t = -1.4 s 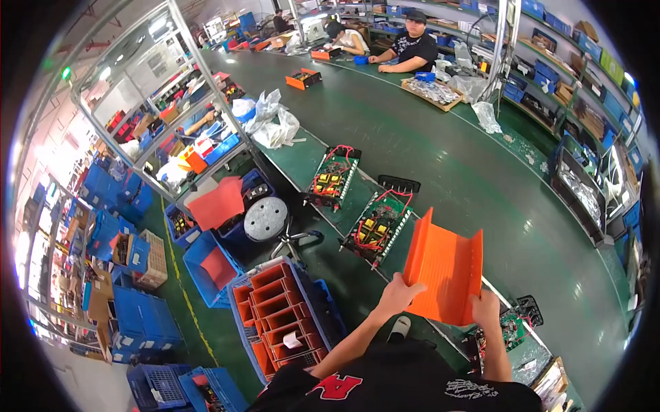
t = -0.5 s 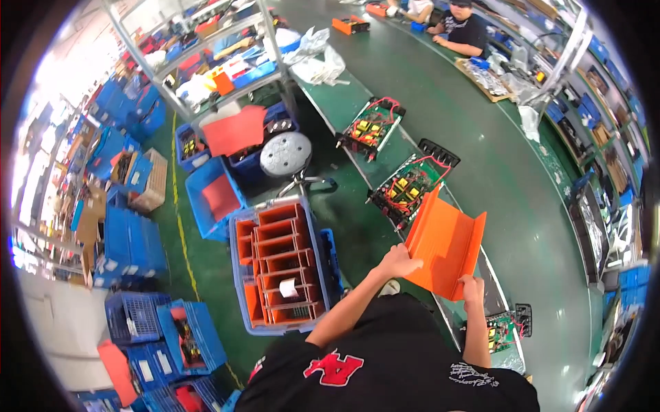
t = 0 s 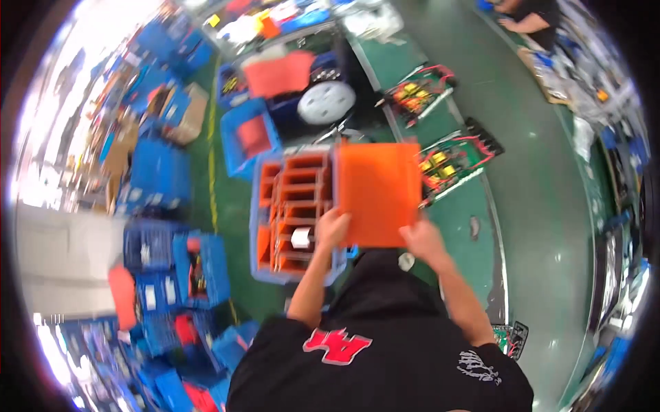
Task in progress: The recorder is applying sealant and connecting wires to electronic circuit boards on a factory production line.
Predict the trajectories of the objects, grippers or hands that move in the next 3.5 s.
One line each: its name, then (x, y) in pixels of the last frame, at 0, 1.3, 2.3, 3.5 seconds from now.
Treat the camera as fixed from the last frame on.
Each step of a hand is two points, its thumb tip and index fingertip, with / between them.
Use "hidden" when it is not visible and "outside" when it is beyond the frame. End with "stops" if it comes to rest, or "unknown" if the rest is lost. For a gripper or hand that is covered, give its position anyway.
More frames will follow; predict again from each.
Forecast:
orange ribbed metal casing: (378, 195) (296, 219) (484, 208) (517, 262)
left hand: (347, 214)/(349, 209) (280, 240)/(279, 232) (447, 198)/(447, 191) (301, 225)/(299, 234)
right hand: (407, 231)/(415, 227) (449, 258)/(448, 265) (486, 250)/(493, 246) (537, 283)/(536, 278)

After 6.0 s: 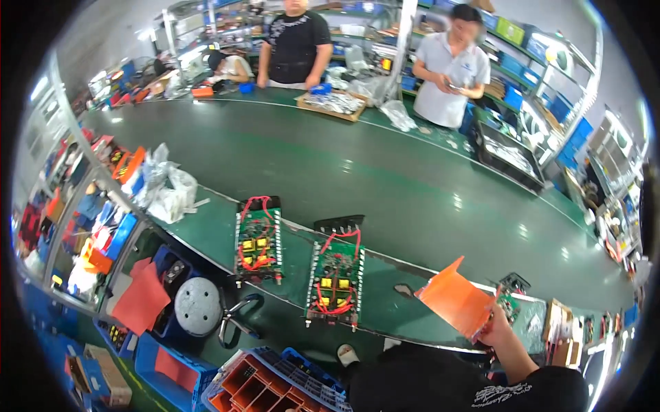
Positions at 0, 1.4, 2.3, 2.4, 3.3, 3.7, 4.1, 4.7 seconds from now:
orange ribbed metal casing: (458, 301) (438, 284) (345, 331) (337, 332) (264, 351) (225, 357) (235, 372) (227, 384)
left hand: (315, 402)/(309, 397) (338, 327)/(348, 343) (380, 368)/(380, 359) (380, 372)/(379, 363) (272, 360)/(268, 358) (248, 369)/(242, 375) (250, 375)/(224, 370) (239, 387)/(217, 383)
right hand: (488, 303)/(476, 301) (467, 301)/(461, 299) (415, 346)/(391, 329) (404, 330)/(386, 320) (257, 319)/(242, 307) (218, 342)/(205, 336) (235, 361)/(224, 359) (219, 373)/(208, 373)

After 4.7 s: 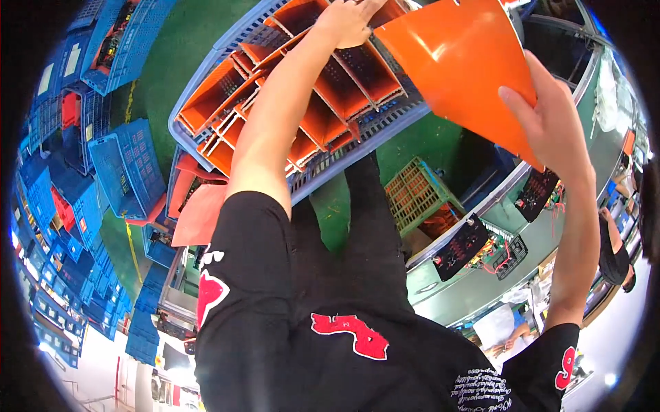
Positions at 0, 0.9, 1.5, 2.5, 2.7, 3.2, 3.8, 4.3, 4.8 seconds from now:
orange ribbed metal casing: (464, 70) (421, 45) (419, 48) hidden hidden hidden hidden hidden hidden
green circuit board with black end panels: (345, 334) (345, 334) (345, 334) (345, 334) (345, 334) (345, 334) (346, 317) (349, 316) (331, 338)
left hand: (370, 22)/outside (363, 13)/outside (255, 182)/(256, 173) (399, 239)/(397, 242) (405, 264)/(401, 265) (357, 308)/(349, 295) (361, 288)/(358, 278) (373, 307)/(362, 292) (342, 315)/(332, 295)
right hand: (510, 91)/(508, 55) (447, 56)/(447, 30) (410, 75)/(412, 73) (317, 335)/(317, 342) (268, 329)/(261, 327) (219, 313)/(219, 308) (307, 328)/(302, 324) (290, 326)/(287, 323) (301, 326)/(304, 332)

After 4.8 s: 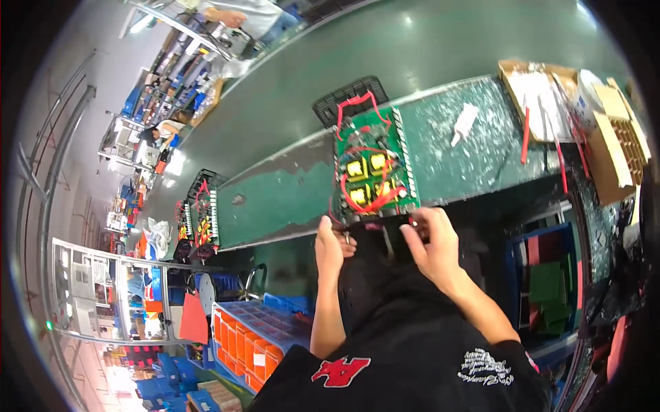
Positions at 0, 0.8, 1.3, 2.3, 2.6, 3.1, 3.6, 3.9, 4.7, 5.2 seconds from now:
red-handled brush: (527, 128) (527, 128) (527, 128) (552, 113) (553, 117) (461, 125) (440, 118) (443, 114) stops
left hand: (323, 216)/(349, 231) (323, 196)/(331, 216) (399, 111)/(391, 106) (375, 106)/(372, 104) (369, 112)/(369, 99) (367, 115)/(359, 83) (367, 119)/(360, 88) (367, 119)/(360, 88) unknown
right hand: (407, 231)/(418, 210) (428, 204)/(434, 195) (514, 199)/(537, 187) (554, 114)/(560, 115) (554, 113)/(559, 117) (479, 131)/(478, 128) (451, 120)/(453, 120) (455, 115)/(456, 116) (452, 117)/(454, 118) (460, 117)/(462, 118)

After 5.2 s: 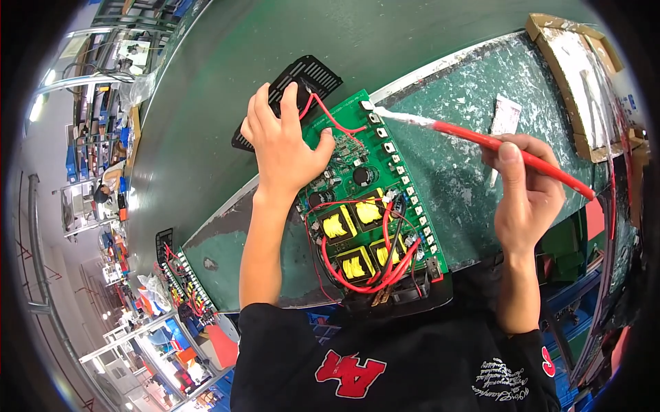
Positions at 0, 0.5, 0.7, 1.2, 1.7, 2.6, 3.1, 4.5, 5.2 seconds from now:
red-handled brush: (487, 142) (488, 152) (482, 151) (493, 163) (510, 174) (570, 172) (499, 180) (507, 183) (507, 197)
right hand: (511, 147)/(506, 140) (513, 154)/(509, 145) (509, 153)/(505, 145) (524, 172)/(519, 162) (541, 183)/(536, 171) (608, 198)/(604, 185) (529, 189)/(523, 178) (541, 192)/(533, 184) (539, 203)/(532, 196)

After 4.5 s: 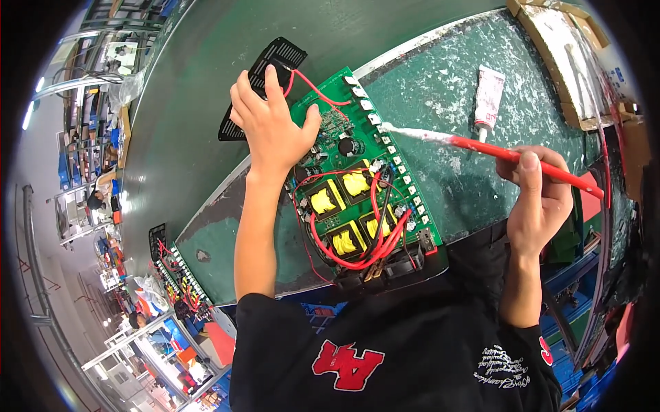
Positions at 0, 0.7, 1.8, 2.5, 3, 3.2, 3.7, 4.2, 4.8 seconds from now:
red-handled brush: (497, 151) (498, 166) (503, 174) (502, 192) (505, 205) (500, 201) (505, 232) (510, 213) (518, 235)
right hand: (531, 154)/(523, 149) (531, 166)/(523, 160) (537, 176)/(530, 173) (536, 198)/(531, 189) (530, 218)/(534, 207) (528, 219)/(530, 208) (534, 254)/(536, 240) (545, 232)/(547, 217) (553, 247)/(552, 236)

